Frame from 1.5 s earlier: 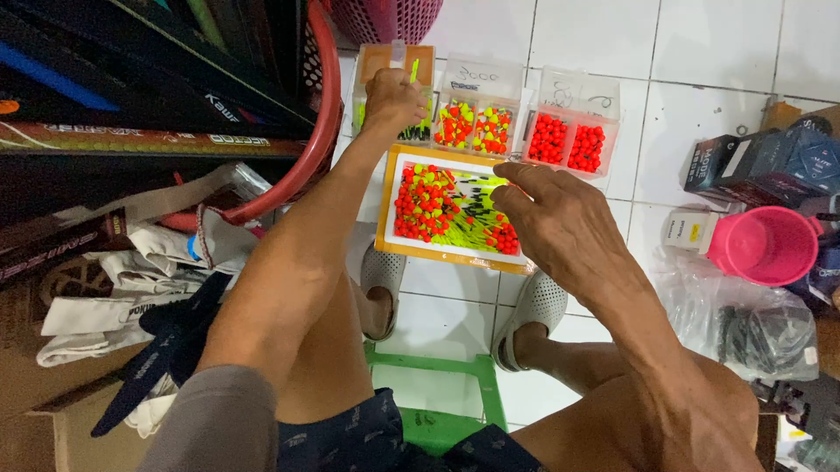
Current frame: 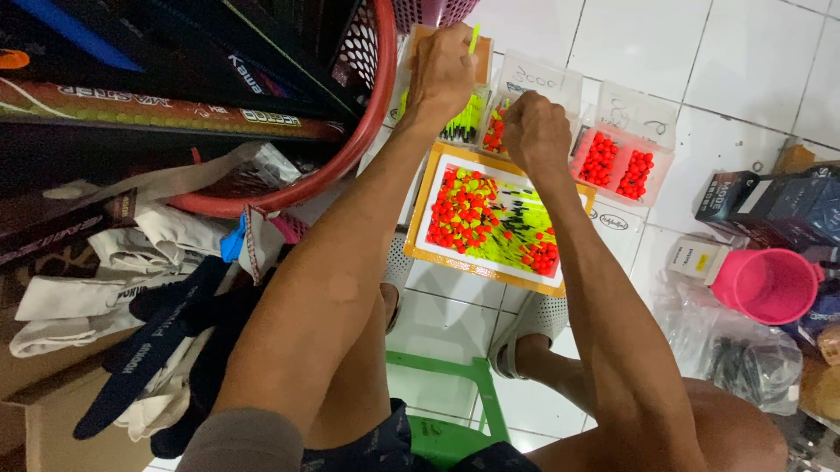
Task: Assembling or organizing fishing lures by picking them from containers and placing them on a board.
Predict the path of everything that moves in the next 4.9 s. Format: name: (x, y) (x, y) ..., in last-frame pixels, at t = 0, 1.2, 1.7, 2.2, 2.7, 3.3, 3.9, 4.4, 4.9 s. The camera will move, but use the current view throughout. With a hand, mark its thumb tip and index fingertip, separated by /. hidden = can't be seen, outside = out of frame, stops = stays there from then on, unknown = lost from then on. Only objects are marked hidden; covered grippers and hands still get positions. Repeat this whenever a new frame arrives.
yellow stick float with black tip: (474, 41) (457, 57) hidden hidden hidden hidden hidden hidden hidden
thin yellow stick float: hidden hidden hidden hidden (519, 75) (639, 164) (656, 166) hidden hidden
left hand: (473, 54)/(468, 61) (443, 63)/(469, 44) (414, 97)/(432, 83) (416, 97)/(427, 91) (518, 85)/(533, 74) (635, 175)/(663, 131) (645, 182)/(658, 162) (440, 89)/(447, 92) (415, 102)/(422, 98)
right hand: (518, 118)/(512, 118) (552, 195)/(547, 196) (572, 216)/(567, 216) (580, 218)/(577, 216) (595, 209)/(590, 206) (649, 164)/(641, 167) (680, 152)/(670, 157) (671, 162)/(653, 155) (666, 166)/(649, 161)

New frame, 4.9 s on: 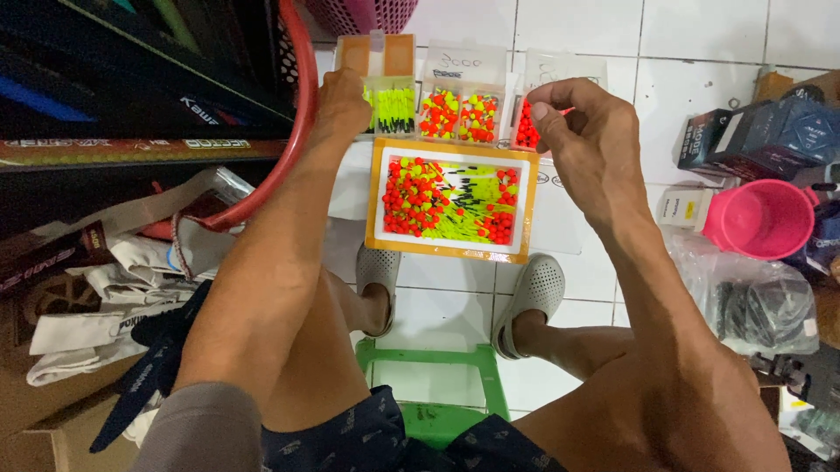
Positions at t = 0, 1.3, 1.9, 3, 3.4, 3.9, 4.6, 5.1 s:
bunch of yellow and black stick floats: hidden hidden hidden (507, 116) (508, 112) (514, 81) (519, 79) (427, 56)
left hand: (356, 106)/(362, 101) (445, 103)/(469, 109) (437, 103)/(462, 110) (510, 139)/(523, 102) (512, 132)/(521, 97) (514, 96)/(527, 74) (518, 83)/(516, 93) (435, 53)/(427, 55)
right hand: (537, 107)/(528, 106) (471, 180)/(477, 180) (471, 181)/(468, 176) (516, 112)/(530, 86) (512, 116)/(523, 94) (512, 107)/(517, 106) (530, 93)/(538, 71) (562, 102)/(559, 93)

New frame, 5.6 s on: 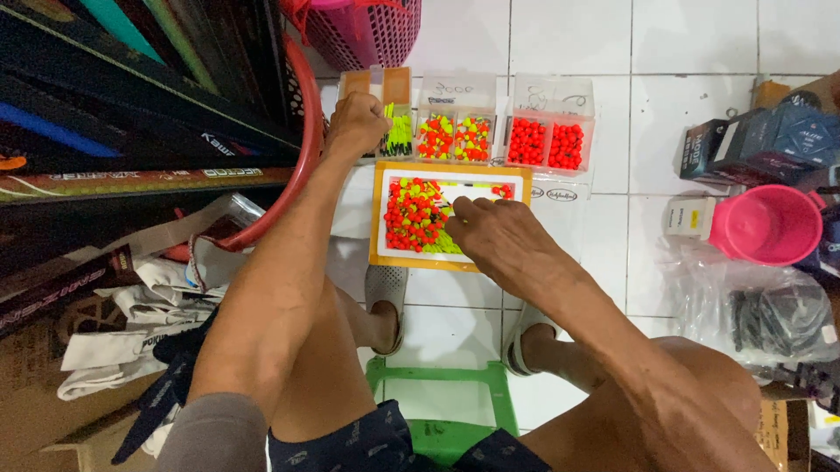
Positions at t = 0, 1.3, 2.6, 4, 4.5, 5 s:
bunch of yellow and black stick floats: (387, 115) hidden (399, 100) hidden hidden hidden
left hand: (387, 116)/(381, 122) (395, 114)/(382, 121) (408, 112)/(409, 88) (345, 126)/(361, 111) (348, 130)/(360, 121) (364, 121)/(372, 106)
right hand: (481, 236)/(462, 237) (488, 281)/(455, 259) (474, 272)/(461, 268) (480, 268)/(462, 266) (477, 272)/(460, 268) (478, 275)/(459, 269)

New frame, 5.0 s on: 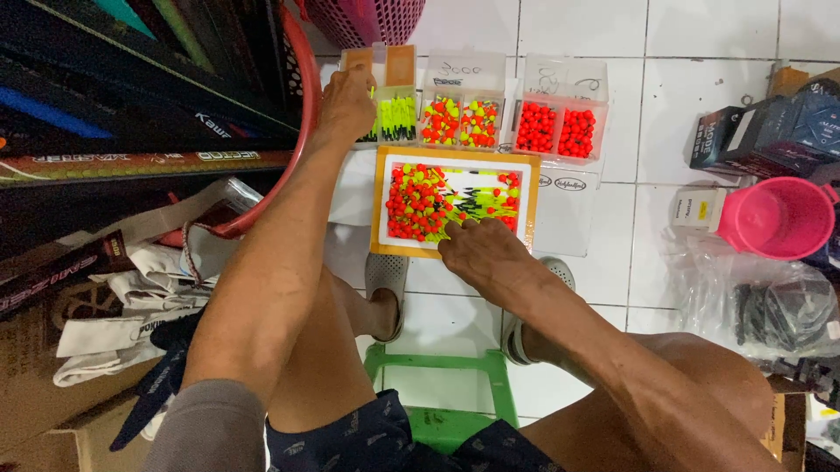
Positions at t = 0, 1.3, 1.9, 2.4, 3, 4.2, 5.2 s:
left hand: (365, 102)/(373, 87) (389, 94)/(392, 97) (393, 92)/(396, 93) (419, 69)/(417, 69) (405, 79)/(415, 81) (395, 94)/(416, 93) (483, 174)/(492, 150)
right hand: (480, 266)/(461, 259) (487, 264)/(461, 256) (490, 263)/(464, 255) (543, 178)/(536, 184) (478, 196)/(465, 173) (471, 204)/(462, 194) (475, 148)/(474, 147)

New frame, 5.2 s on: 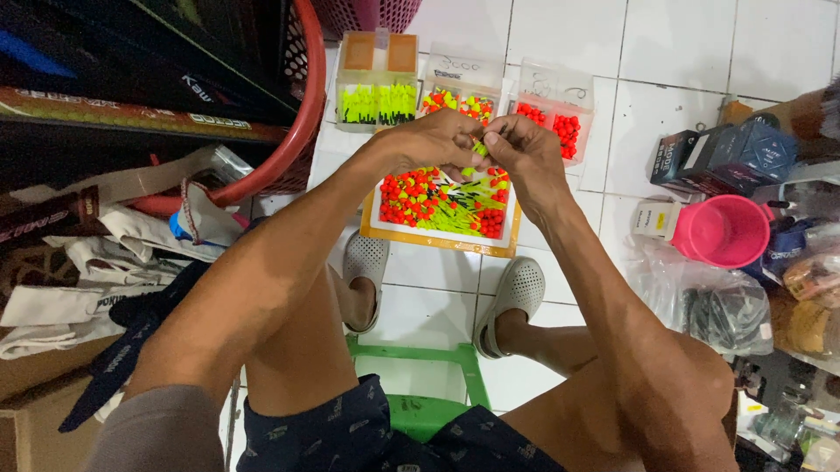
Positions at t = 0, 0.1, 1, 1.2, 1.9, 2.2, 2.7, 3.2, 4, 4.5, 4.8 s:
small bunch of yellow and black stick floats: (480, 148) (480, 145) (481, 126) (475, 125) (503, 101) (471, 118) (492, 141) (495, 105) hidden hidden hidden
left hand: (488, 160)/(494, 140) (480, 155)/(488, 137) (476, 142)/(481, 133) (487, 129)/(489, 126) (512, 96)/(493, 118) (482, 110)/(480, 124) (494, 156)/(496, 148) (518, 107)/(520, 116) (393, 83)/(390, 78) (470, 123)/(476, 133) (466, 157)/(463, 164)
right hand: (485, 133)/(483, 132) (487, 132)/(485, 132) (499, 126)/(502, 120) (489, 134)/(490, 126) (517, 132)/(524, 124) (569, 126)/(567, 118) (553, 128)/(550, 122) (519, 135)/(519, 123) (527, 125)/(524, 115) (555, 109)/(554, 99) (562, 112)/(558, 105)

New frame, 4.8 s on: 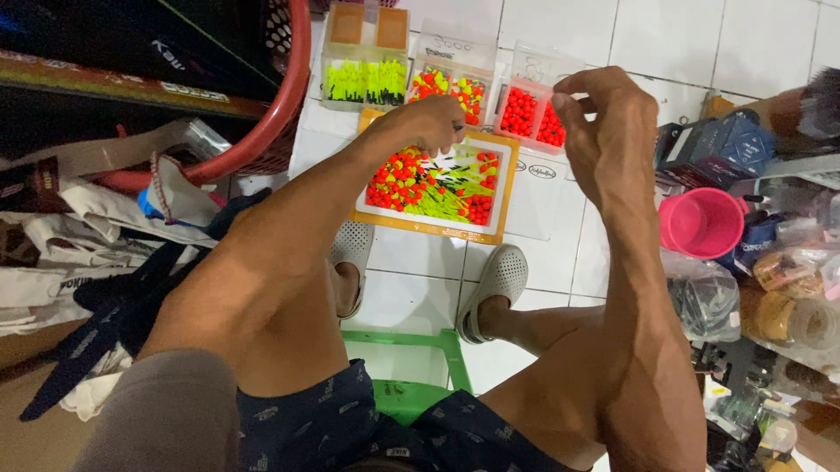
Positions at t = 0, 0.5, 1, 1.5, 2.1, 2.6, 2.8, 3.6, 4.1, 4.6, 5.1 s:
yellow stick float with black tip: hidden hidden hidden hidden (443, 100) (401, 58) (381, 55) hidden hidden hidden hidden
left hand: (457, 142)/(453, 149) (424, 137)/(437, 134) (444, 140)/(458, 140) (493, 150)/(503, 157) (484, 300)/(496, 301) (485, 305)/(502, 287) (477, 308)/(496, 282) (482, 310)/(499, 291) (488, 320)/(514, 299) (484, 316)/(496, 298) (474, 313)/(490, 294)
right hand: (560, 97)/(556, 89) (550, 122)/(541, 119) (478, 163)/(462, 155) (481, 159)/(476, 144) (438, 117)/(439, 104) (399, 73)/(404, 67) (384, 72)/(383, 60) (483, 143)/(473, 138) (379, 180)/(365, 175) (419, 184)/(403, 172) (444, 168)/(436, 164)

